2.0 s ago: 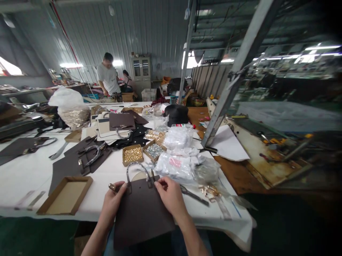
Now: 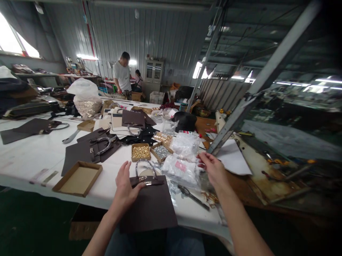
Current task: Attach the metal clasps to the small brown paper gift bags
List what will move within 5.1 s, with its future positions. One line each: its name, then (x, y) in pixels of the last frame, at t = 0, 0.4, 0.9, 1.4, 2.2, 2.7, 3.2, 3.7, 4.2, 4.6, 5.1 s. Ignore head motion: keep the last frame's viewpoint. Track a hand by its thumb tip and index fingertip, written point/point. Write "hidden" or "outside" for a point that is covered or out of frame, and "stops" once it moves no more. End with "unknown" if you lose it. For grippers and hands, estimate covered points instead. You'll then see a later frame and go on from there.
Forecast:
brown bag panel with handle and straps: (150, 204) (139, 205) stops
small gold metal clasp: (199, 156) (163, 196) (148, 217) (138, 241) (142, 235) (148, 238) (148, 237) (148, 240) (150, 244) (149, 250) (146, 251)
left hand: (143, 180)/(134, 163) (164, 203)/(167, 192) (148, 220)/(153, 230) (143, 223)/(141, 239) (141, 227)/(140, 251) (144, 229)/(145, 254) (145, 231)/(146, 255) (145, 233)/outside (145, 233)/outside (144, 237)/outside outside/(150, 249)
right hand: (199, 153)/(198, 155) (167, 194)/(166, 195) (152, 223)/(150, 221) (142, 240)/(142, 242) (147, 239)/(142, 237) (153, 241)/(151, 241) (155, 244)/(152, 243) (155, 249)/(151, 248) (155, 255)/(151, 249) outside outside

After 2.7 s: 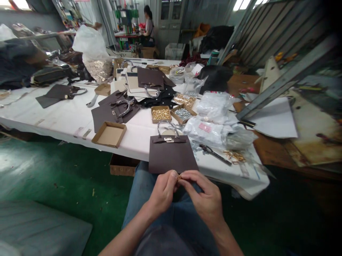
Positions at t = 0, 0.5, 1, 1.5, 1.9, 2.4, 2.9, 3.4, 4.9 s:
small gold metal clasp: (178, 178) (178, 177) (178, 179) (180, 181) (179, 185) (177, 185) (180, 193) (180, 192) (183, 195)
left hand: (175, 172)/(176, 187) (175, 173)/(176, 187) (175, 174)/(176, 189) (175, 174)/(180, 189) (175, 177)/(180, 192) (179, 188)/(180, 184) (181, 195)/(183, 193) stops
right hand: (183, 180)/(182, 179) (185, 182)/(182, 181) (184, 185)/(181, 184) (184, 189)/(182, 185) (185, 191)/(181, 190) (185, 190)/(182, 191) (189, 197)/(184, 194) (189, 195)/(183, 192) (186, 201)/(185, 195)

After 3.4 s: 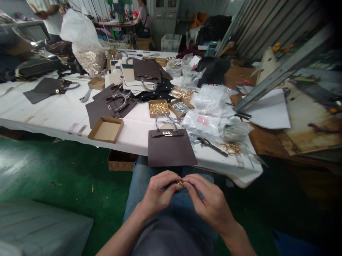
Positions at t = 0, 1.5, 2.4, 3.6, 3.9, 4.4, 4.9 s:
small gold metal clasp: (181, 183) (183, 186) (179, 183) (176, 179) (179, 170) hidden hidden
left hand: (181, 186)/(184, 185) (182, 188)/(185, 185) (178, 184)/(181, 184) (173, 179)/(178, 181) (172, 177)/(173, 165) (164, 142)/(164, 136) (157, 136)/(155, 129)
right hand: (189, 186)/(184, 183) (186, 191)/(185, 186) (180, 185)/(182, 184) (177, 182)/(179, 181) (180, 172)/(181, 170) (171, 148)/(171, 149) (181, 124)/(184, 128)

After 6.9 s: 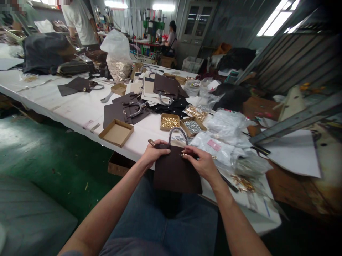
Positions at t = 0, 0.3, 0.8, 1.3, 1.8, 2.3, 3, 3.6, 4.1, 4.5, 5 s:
right hand: (185, 155)/(183, 149) (184, 156)/(182, 153) (184, 156)/(181, 154) (184, 158)/(181, 155) (183, 157)/(180, 155) (182, 158)/(179, 157) stops

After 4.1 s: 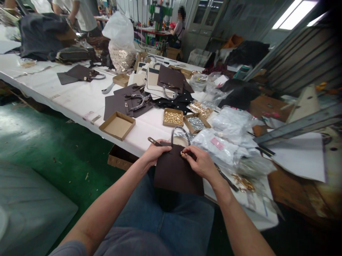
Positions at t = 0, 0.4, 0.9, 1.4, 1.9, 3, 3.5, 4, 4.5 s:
left hand: (173, 148)/(170, 144) (173, 148)/(169, 144) (174, 148)/(169, 144) (174, 150)/(170, 146) (177, 156)/(172, 150) (176, 158)/(169, 149) (175, 158)/(168, 150) (176, 152)/(168, 147) (175, 144)/(169, 144)
right hand: (184, 154)/(184, 154) (183, 154)/(183, 154) (182, 154)/(181, 155) (183, 155)/(181, 156) (186, 159)/(187, 148) (185, 159)/(188, 160) (184, 159)/(186, 159) (184, 155)/(184, 150) (184, 151)/(178, 149)

